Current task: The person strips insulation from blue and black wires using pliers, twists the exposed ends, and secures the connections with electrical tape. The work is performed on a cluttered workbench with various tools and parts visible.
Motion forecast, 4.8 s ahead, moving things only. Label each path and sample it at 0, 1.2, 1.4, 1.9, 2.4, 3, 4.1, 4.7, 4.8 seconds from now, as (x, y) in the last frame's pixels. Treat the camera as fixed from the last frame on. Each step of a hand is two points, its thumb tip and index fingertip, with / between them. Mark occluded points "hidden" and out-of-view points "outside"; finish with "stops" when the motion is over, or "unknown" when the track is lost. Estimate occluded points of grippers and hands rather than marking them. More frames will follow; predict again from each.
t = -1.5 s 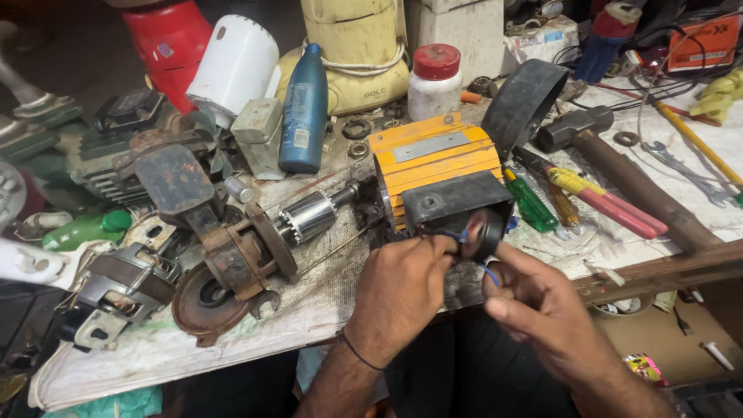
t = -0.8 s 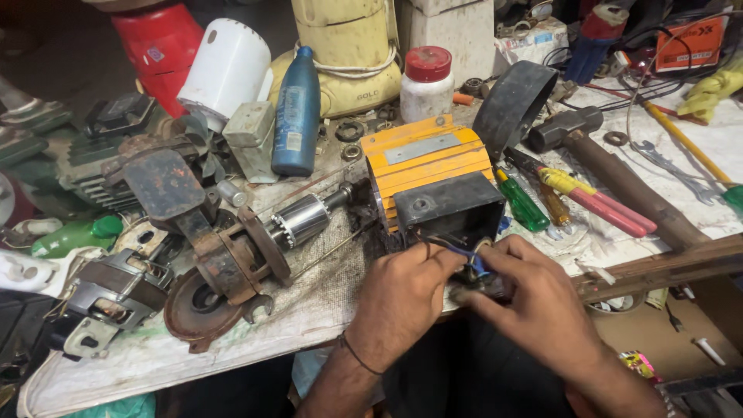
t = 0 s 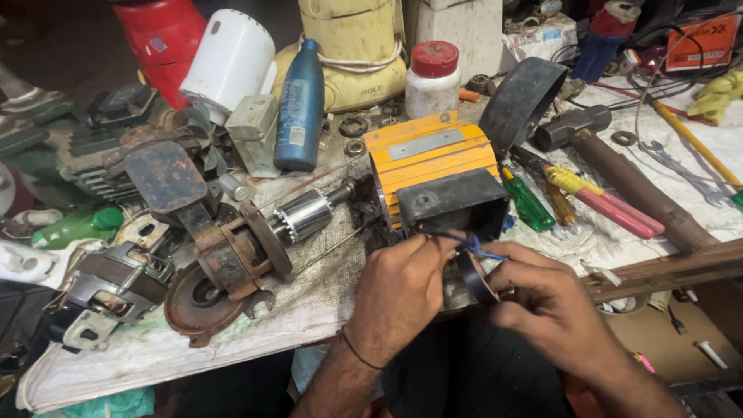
roll of black electrical tape: (474, 279) (495, 280) (499, 265) (477, 227) (513, 243) (521, 261) (525, 246) (534, 256) (534, 267)
blue and black wires: (469, 244) (485, 249) (487, 245) (488, 244) (454, 252) (484, 257) (499, 264) stops
left hand: (440, 255)/(454, 244) (455, 255)/(467, 242) (462, 255)/(479, 237) (494, 258)/(495, 243) (472, 258)/(474, 242) (490, 264)/(494, 249) (506, 283)/(524, 267) (500, 268)/(509, 251) (495, 265)/(513, 242)
right hand: (482, 314)/(490, 298) (506, 307)/(504, 281) (513, 300)/(519, 268) (513, 277)/(507, 217) (561, 271)/(548, 245) (524, 291)/(527, 220) (542, 272)/(534, 256) (555, 290)/(542, 274) (568, 296)/(558, 292)

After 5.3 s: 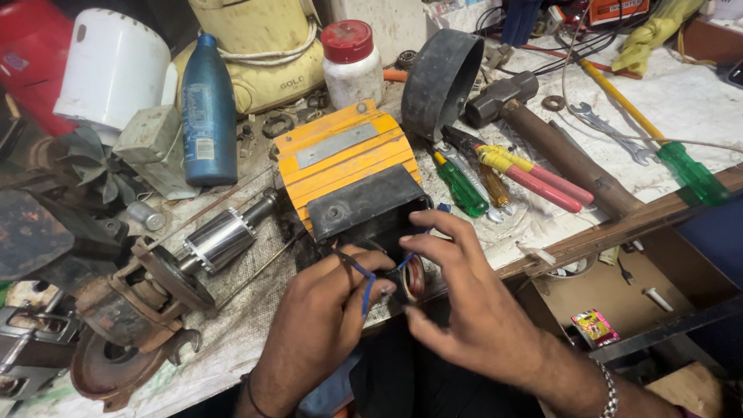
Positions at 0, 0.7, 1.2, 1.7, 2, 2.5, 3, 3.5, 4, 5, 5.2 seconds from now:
roll of black electrical tape: (410, 278) (406, 252) (409, 277) (406, 276) (412, 263) (401, 265) (401, 313) (461, 190) (435, 190) stops
blue and black wires: (373, 274) (376, 277) (341, 266) (378, 274) (382, 276) (381, 267) (373, 274) (386, 277) stops
left hand: (379, 283)/(387, 265) (392, 294)/(398, 280) (377, 281)/(378, 259) (385, 278)/(386, 266) (410, 280)/(402, 258) (386, 274)/(378, 257) (366, 263)/(365, 271) (384, 283)/(386, 267) (379, 286)/(373, 270) (372, 283)/(349, 283) (367, 279)/(345, 280)
right hand: (409, 312)/(410, 241) (407, 309)/(405, 245) (456, 286)/(423, 276) (407, 308)/(414, 287) (412, 299)/(404, 290) (364, 340)/(384, 280) (346, 325)/(400, 317) (450, 214)/(460, 200) (410, 290)/(405, 272) (395, 272)/(385, 266) (391, 274)/(379, 267)

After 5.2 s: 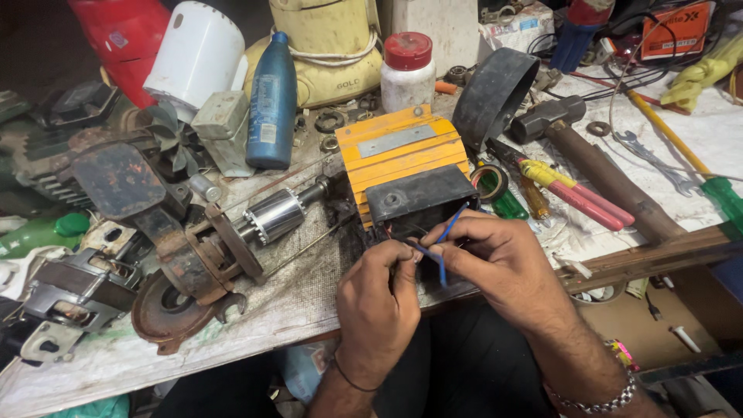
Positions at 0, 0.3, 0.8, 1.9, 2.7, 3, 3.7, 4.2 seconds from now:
blue and black wires: (434, 252) (435, 249) (438, 257) (435, 256) (434, 261) (435, 259) (412, 263) (406, 267)
left hand: (419, 252)/(403, 246) (418, 255)/(403, 237) (416, 258)/(407, 234) (419, 265)/(409, 226) (419, 273)/(405, 222) (419, 274)/(397, 235) (407, 266)/(395, 262) (389, 269)/(392, 242)
right hand: (439, 253)/(427, 246) (434, 256)/(426, 246) (436, 260)/(426, 246) (438, 255)/(434, 247) (440, 274)/(434, 249) (439, 273)/(433, 249) (467, 263)/(466, 226) (444, 243)/(444, 222)

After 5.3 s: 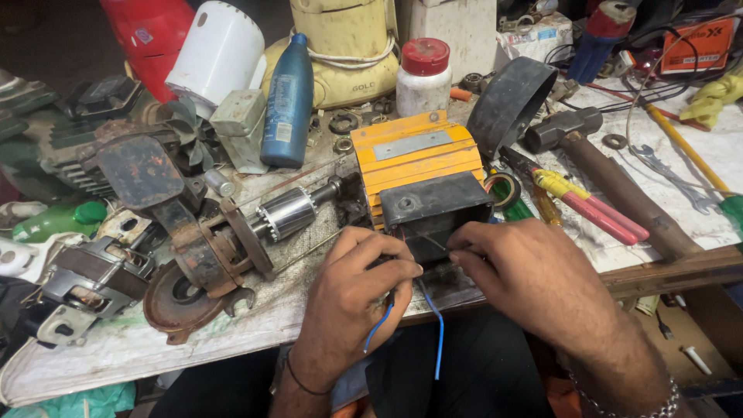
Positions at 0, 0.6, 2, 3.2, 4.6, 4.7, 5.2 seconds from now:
blue and black wires: (409, 293) (421, 297) (412, 280) (430, 269) (386, 301) (383, 304) (426, 299)
left hand: (411, 282)/(417, 270) (415, 273)/(420, 255) (408, 258)/(406, 235) (405, 261)/(415, 242) (422, 276)/(401, 282) (411, 268)/(412, 259) (414, 274)/(428, 245)
right hand: (451, 259)/(454, 242) (443, 317)/(461, 301) (450, 327)/(474, 304) (467, 290)/(482, 277) (457, 258)/(459, 238) (454, 258)/(460, 240) (519, 230)/(522, 220)

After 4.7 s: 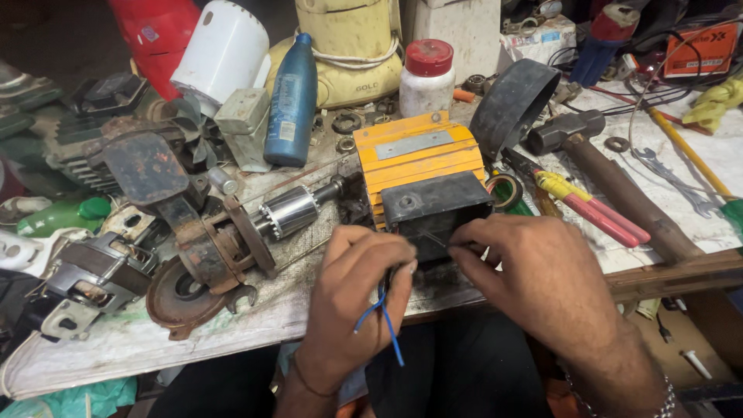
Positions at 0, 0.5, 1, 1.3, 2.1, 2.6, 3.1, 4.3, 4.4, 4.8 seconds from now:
pliers with red and yellow handles: (569, 194) (569, 194) (561, 187) (574, 172) (468, 314) (468, 296) (490, 286) (473, 285) (473, 285) (480, 287)
blue and black wires: (383, 301) (426, 298) (429, 311) (418, 311) (419, 312) (424, 307) (398, 313) (443, 301) (444, 303) (443, 308)
left hand: (412, 266)/(412, 257) (414, 272)/(429, 244) (408, 263)/(427, 245) (411, 257)/(421, 244) (408, 261)/(419, 250) (401, 257)/(414, 248) (433, 336)/(408, 261) (426, 259)/(438, 254) (426, 260)/(439, 255) (424, 260)/(433, 263)
right hand: (454, 257)/(460, 239) (520, 232)/(522, 222) (563, 210)/(575, 203) (578, 187)/(579, 156) (465, 347)/(471, 319) (462, 325)/(470, 296) (493, 337)/(499, 295) (476, 337)/(483, 289) (484, 342)/(488, 295) (498, 328)/(490, 289)

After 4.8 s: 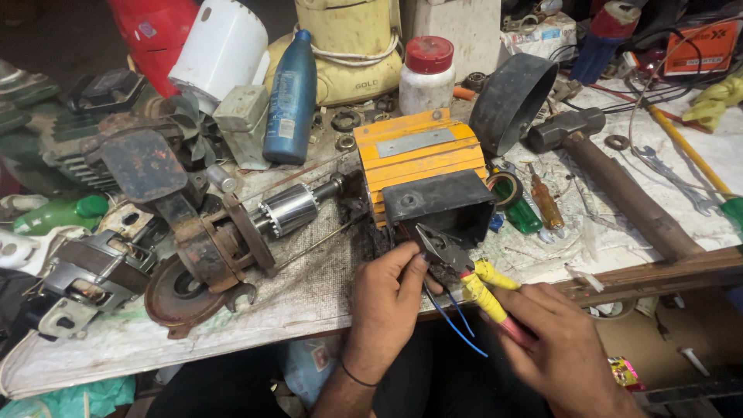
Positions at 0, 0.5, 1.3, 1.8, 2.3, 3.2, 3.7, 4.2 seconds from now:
blue and black wires: (443, 305) (440, 310) (432, 274) (357, 306) (358, 314) (361, 311) (363, 300) (366, 299)
left hand: (424, 258)/(434, 261) (423, 258)/(427, 246) (472, 284)/(456, 258) (422, 255)/(424, 240) (412, 260)/(418, 253) (426, 256)/(428, 255) (418, 249)/(425, 259) (427, 248)/(433, 260)
right hand: (498, 326)/(491, 287) (490, 341)/(485, 292) (491, 340)/(483, 304) (489, 344)/(483, 328) (478, 334)/(482, 293) (480, 335)/(480, 295) (500, 325)/(481, 317) (496, 329)/(484, 306)

